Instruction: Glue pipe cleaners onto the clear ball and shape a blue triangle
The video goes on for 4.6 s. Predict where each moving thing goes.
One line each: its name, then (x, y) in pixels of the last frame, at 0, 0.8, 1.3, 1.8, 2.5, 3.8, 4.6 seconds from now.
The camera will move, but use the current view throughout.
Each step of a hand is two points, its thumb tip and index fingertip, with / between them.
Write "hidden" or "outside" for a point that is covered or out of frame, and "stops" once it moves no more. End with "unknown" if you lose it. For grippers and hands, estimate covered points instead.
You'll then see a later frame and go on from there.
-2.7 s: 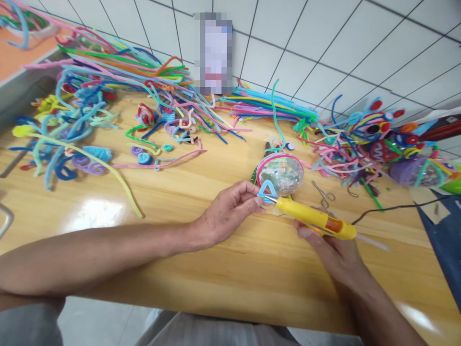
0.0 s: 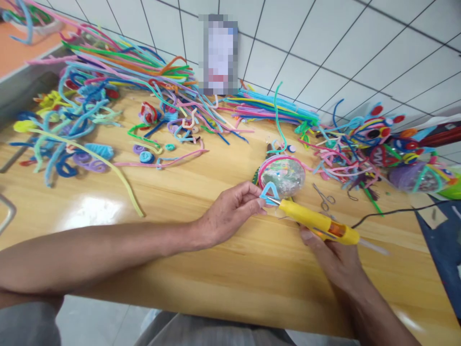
blue pipe cleaner triangle: (270, 194) (270, 195) (270, 194) (271, 195) (270, 194) (270, 195) (270, 205)
yellow hot glue gun: (320, 223) (319, 223) (320, 222) (319, 222) (319, 224) (322, 222) outside
left hand: (272, 203)/(265, 203) (272, 203)/(265, 203) (270, 202)/(264, 202) (271, 204)/(265, 203) (270, 203)/(264, 203) (269, 202)/(263, 202) (268, 215)/(261, 217)
right hand: (301, 228)/(298, 232) (300, 228)/(297, 231) (300, 228)/(298, 228) (301, 228)/(300, 233) (299, 230)/(295, 222) (301, 227)/(300, 229) (441, 250)/(406, 234)

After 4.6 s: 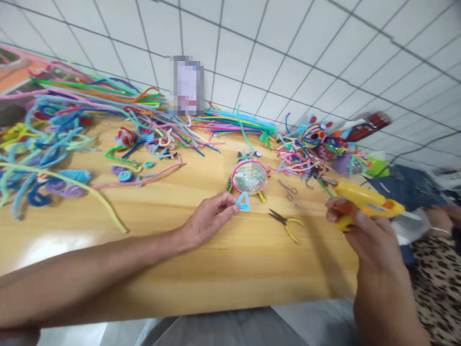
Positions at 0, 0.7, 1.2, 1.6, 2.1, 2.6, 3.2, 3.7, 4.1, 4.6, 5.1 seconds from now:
blue pipe cleaner triangle: (243, 202) (241, 216) (209, 207) (239, 226) (229, 231) stops
yellow hot glue gun: (366, 202) (348, 204) (340, 205) stops
long light blue pipe cleaner: hidden hidden hidden hidden hidden hidden hidden hidden hidden (370, 122) (318, 202)
mint green pipe cleaner: (243, 131) (243, 131) (243, 131) (243, 131) (243, 131) (243, 131) (244, 132) (233, 134) (232, 136) (231, 131) (198, 121)
left hand: (241, 209)/(237, 212) (241, 221)/(233, 223) (209, 211)/(198, 215) (240, 230)/(229, 233) (218, 225)/(212, 223) (193, 159)/(193, 163) (239, 140)/(239, 125) (239, 138)/(237, 131) (240, 139)/(237, 130) (242, 134)/(236, 129) (208, 152)/(199, 155)

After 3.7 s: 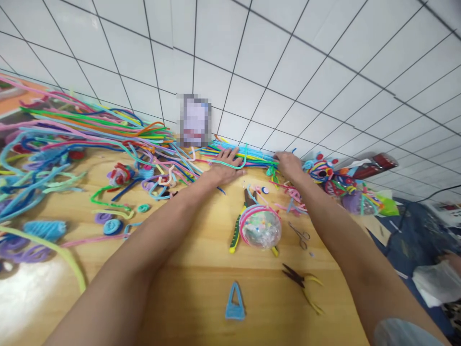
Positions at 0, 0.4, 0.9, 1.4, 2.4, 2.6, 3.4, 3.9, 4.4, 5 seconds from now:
blue pipe cleaner triangle: (235, 303) (235, 303) (235, 303) (235, 303) (233, 298) (233, 301) (237, 312) (264, 298) (252, 288) (246, 282)
long light blue pipe cleaner: hidden hidden (387, 172) (349, 275) (297, 303) (295, 305) (301, 322) (327, 335) (295, 304) (281, 303)
mint green pipe cleaner: (238, 167) (236, 169) (237, 166) (206, 168) (184, 222) stops
left hand: (244, 171)/(242, 163) (245, 172)/(241, 161) (248, 169)/(241, 162) (214, 196)/(202, 197) (207, 252)/(202, 255) (211, 280)/(208, 282) (220, 299)/(227, 304) (273, 332)/(260, 306) (252, 299)/(245, 288) (243, 291)/(239, 288)
right hand: (276, 160)/(274, 159) (298, 160)/(295, 162) (408, 210)/(406, 214) outside (237, 310)/(232, 280) (238, 310)/(234, 286) (243, 312)/(251, 314) (267, 297)/(271, 300) (273, 292)/(273, 297) (260, 291)/(257, 295)

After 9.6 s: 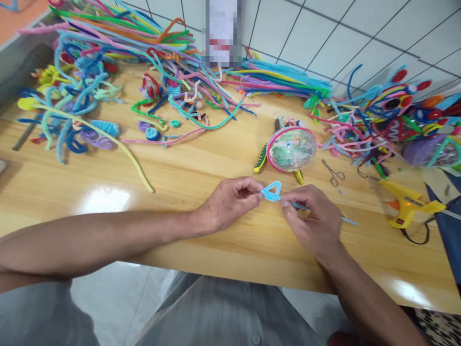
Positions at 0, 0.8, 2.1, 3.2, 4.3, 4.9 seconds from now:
blue pipe cleaner triangle: (272, 191) (273, 191) (273, 192) (274, 194) outside (431, 106)
long light blue pipe cleaner: (303, 207) (301, 207) (300, 208) (304, 208) outside outside
right hand: (284, 198)/(282, 201) (284, 200)/(280, 202) (284, 201)/(281, 204) (281, 200)/(280, 200) outside (450, 120)/outside

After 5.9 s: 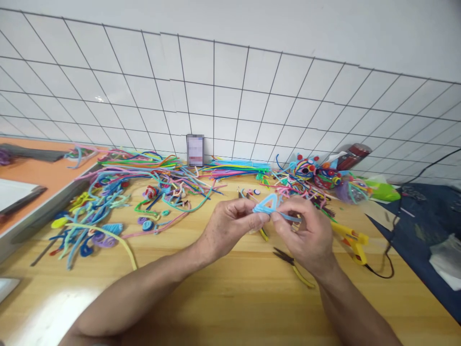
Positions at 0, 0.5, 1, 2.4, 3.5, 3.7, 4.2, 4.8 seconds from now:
left hand: (274, 217)/(264, 220) (271, 216)/(262, 221) (270, 216)/(262, 222) (270, 214)/(266, 215) (267, 212)/(269, 206) (273, 226)/(271, 209) (274, 226)/(267, 215) (274, 229)/(267, 218)
right hand: (276, 212)/(277, 215) (276, 212)/(271, 216) (277, 213)/(273, 217) (277, 213)/(271, 216) (278, 217)/(269, 218) (277, 216)/(270, 219) stops

